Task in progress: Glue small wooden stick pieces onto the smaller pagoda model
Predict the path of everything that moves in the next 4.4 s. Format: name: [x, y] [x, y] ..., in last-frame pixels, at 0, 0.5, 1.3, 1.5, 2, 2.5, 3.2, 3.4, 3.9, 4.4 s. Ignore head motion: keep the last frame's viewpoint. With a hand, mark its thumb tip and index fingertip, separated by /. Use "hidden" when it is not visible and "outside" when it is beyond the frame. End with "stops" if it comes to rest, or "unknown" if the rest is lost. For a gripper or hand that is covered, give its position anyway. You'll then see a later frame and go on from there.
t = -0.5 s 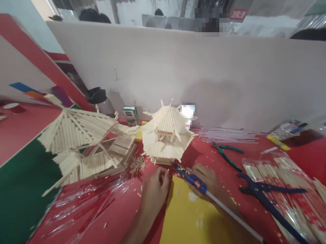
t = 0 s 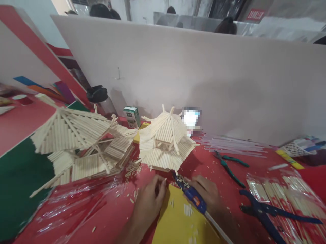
blue hot glue gun: [193, 195] [199, 208] [226, 179] [224, 182] [219, 172] [215, 176] [219, 186] stops
left hand: [165, 184]/[165, 188] [166, 179]/[166, 185] [165, 177]/[166, 181] stops
right hand: [190, 192]/[186, 187] [189, 198]/[190, 196] [212, 181]/[212, 176] [214, 183]/[212, 175] [213, 177]/[215, 176] [212, 181]/[219, 181] [212, 185]/[216, 185] [202, 201]/[203, 204] [193, 215]/[196, 217] [192, 207]/[190, 209]

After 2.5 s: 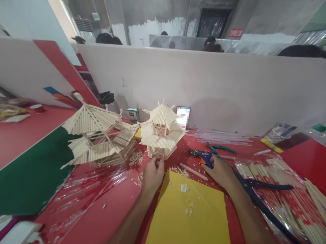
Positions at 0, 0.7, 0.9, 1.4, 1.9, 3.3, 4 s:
left hand: [163, 159]/[165, 163] [164, 159]/[164, 162] [164, 159]/[164, 161] [164, 158]/[164, 161] [164, 159]/[164, 162] [163, 159]/[165, 163] [167, 170]/[170, 170]
right hand: [204, 164]/[210, 164] [202, 163]/[205, 164] [193, 173]/[194, 176] [187, 187]/[190, 189] [185, 177]/[183, 180] [182, 176]/[180, 178] [175, 172]/[172, 172]

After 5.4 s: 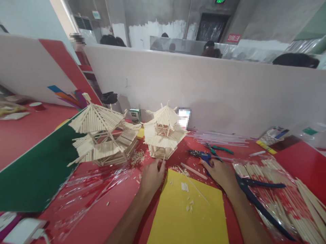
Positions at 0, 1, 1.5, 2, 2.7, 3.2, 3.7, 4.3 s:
blue hot glue gun: [204, 157] [203, 157] [196, 155] [195, 154] [194, 155] [190, 155] stops
right hand: [202, 162]/[211, 170] [201, 165]/[199, 161] [189, 161]/[187, 160] [190, 158]/[189, 160] [187, 160]/[186, 160] [186, 159]/[187, 164] stops

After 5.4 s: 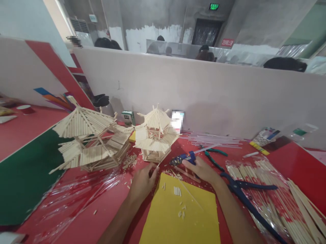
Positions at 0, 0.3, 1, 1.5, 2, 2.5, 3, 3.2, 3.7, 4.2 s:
blue hot glue gun: [186, 159] [194, 155] [197, 151] [197, 151] [197, 152] [197, 152] [196, 153] [195, 153] [192, 157] [191, 157]
left hand: [157, 168]/[157, 172] [155, 167]/[155, 171] [156, 165]/[156, 166] stops
right hand: [182, 161]/[187, 171] [191, 157]/[192, 166] [194, 153]/[195, 162] [194, 153]/[194, 163] [194, 153]/[194, 163] [193, 154]/[193, 163] [193, 154]/[193, 164] [192, 156]/[192, 165] [187, 161]/[190, 166] [186, 162]/[188, 166]

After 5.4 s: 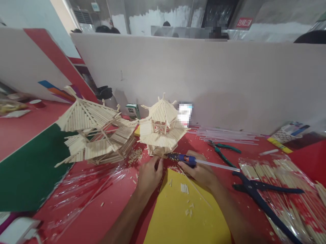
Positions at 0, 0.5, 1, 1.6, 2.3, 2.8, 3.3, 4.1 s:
blue hot glue gun: [185, 159] [186, 159] [187, 159] [184, 163] [181, 165] [183, 164] stops
right hand: [180, 162]/[187, 167] [180, 161]/[186, 167] [182, 161]/[186, 167] [178, 165]/[185, 171] stops

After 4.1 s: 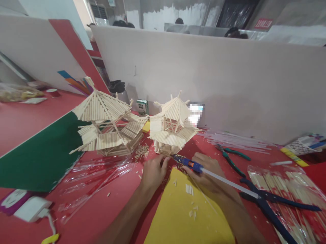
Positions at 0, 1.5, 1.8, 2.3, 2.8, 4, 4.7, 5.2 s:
blue hot glue gun: [192, 164] [193, 163] [195, 160] [215, 154] [214, 152] [213, 153] stops
left hand: [168, 158]/[168, 161] [168, 158]/[168, 161] [168, 158]/[168, 160] [168, 157]/[169, 159] [168, 157]/[166, 154] stops
right hand: [184, 167]/[193, 171] [186, 165]/[195, 170] [189, 163]/[191, 169] [207, 165]/[210, 164] [209, 162]/[209, 163] [208, 163]/[209, 166] [208, 162]/[209, 165] [210, 162]/[215, 164]

